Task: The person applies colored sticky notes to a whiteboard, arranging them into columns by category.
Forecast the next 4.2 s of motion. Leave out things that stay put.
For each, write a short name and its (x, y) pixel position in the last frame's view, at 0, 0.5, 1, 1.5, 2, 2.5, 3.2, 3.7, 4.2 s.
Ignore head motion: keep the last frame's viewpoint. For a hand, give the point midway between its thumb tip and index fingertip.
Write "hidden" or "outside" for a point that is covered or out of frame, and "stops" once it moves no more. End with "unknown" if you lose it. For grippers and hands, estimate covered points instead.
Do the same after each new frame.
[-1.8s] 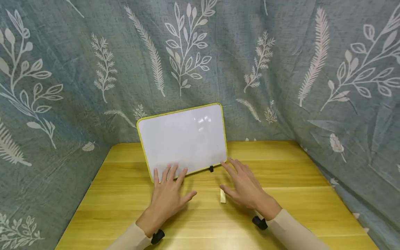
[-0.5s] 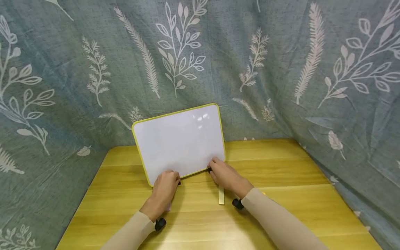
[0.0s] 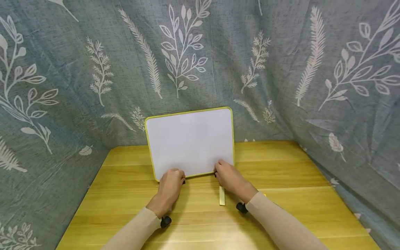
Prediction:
yellow-framed whiteboard: (191, 144) (203, 143) stops
narrow pink sticky note pad: (170, 204) (170, 204) (170, 204) (170, 204) (170, 204) (170, 204) (171, 202) (182, 202) (193, 203)
left hand: (191, 177) (197, 175) (198, 175) (198, 177) (196, 178) (186, 192) (178, 199) (188, 200) (198, 201)
right hand: (220, 171) (227, 174) (229, 173) (229, 174) (228, 176) (225, 180) (215, 185) (207, 191) (199, 201)

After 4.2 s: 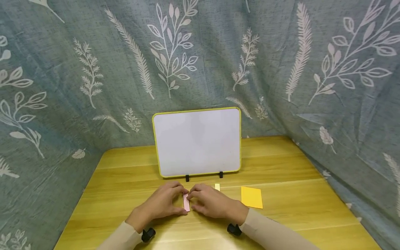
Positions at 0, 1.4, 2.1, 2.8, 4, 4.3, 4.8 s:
right hand: (194, 199) (191, 204) (190, 203) (190, 203) (192, 194) (194, 189) (197, 182)

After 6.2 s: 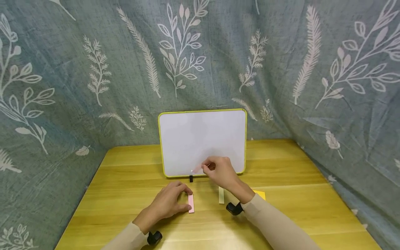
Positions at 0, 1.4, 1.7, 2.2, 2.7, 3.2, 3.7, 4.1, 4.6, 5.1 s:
pink sticky note strip: (198, 169) (187, 137) (183, 133) (176, 129) stops
left hand: (197, 198) (172, 134) (170, 122) (172, 116) (175, 116) (179, 117) (181, 116) (182, 116) (182, 114) (182, 118)
right hand: (206, 166) (195, 143) (190, 139) (182, 134) (182, 132) (182, 133) (182, 133) (181, 133) stops

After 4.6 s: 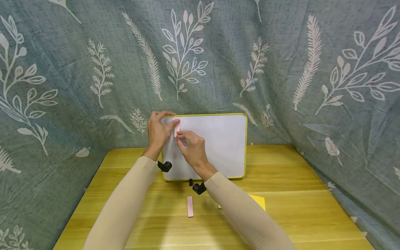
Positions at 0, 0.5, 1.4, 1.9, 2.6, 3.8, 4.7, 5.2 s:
left hand: (183, 117) (183, 121) (177, 130) (181, 145) (190, 168) (193, 195) (194, 199) (193, 200)
right hand: (182, 136) (182, 139) (187, 158) (190, 170) (196, 188) (196, 204) (195, 207) (194, 207)

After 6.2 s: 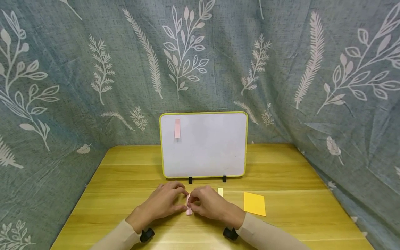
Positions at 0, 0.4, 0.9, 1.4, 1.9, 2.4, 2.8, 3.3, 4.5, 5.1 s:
pink sticky note strip: (189, 199) (189, 197) (190, 195) (192, 189) (199, 178) (195, 170) (191, 160) (188, 156) (178, 148) (177, 147)
left hand: (193, 199) (194, 199) (194, 200) (194, 200) (195, 198) (196, 200) (194, 192) (184, 167) (176, 136) (175, 136)
right hand: (194, 201) (194, 198) (196, 189) (200, 182) (205, 173) (203, 167) (199, 162) (195, 160) (184, 152) (183, 151)

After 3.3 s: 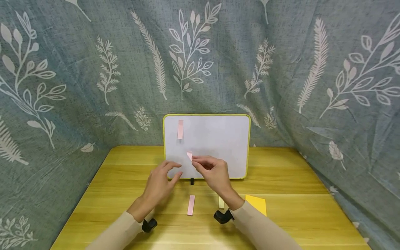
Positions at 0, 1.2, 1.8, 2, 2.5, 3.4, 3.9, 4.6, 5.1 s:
pink sticky note strip: (191, 157) (181, 149) stops
left hand: (187, 168) (179, 137) (178, 137) (178, 137) (181, 135) (182, 130) (182, 132) (182, 138) (180, 146)
right hand: (197, 161) (187, 153) (186, 152) (185, 152) (185, 153) (185, 153) (186, 154) (190, 162) (196, 170)

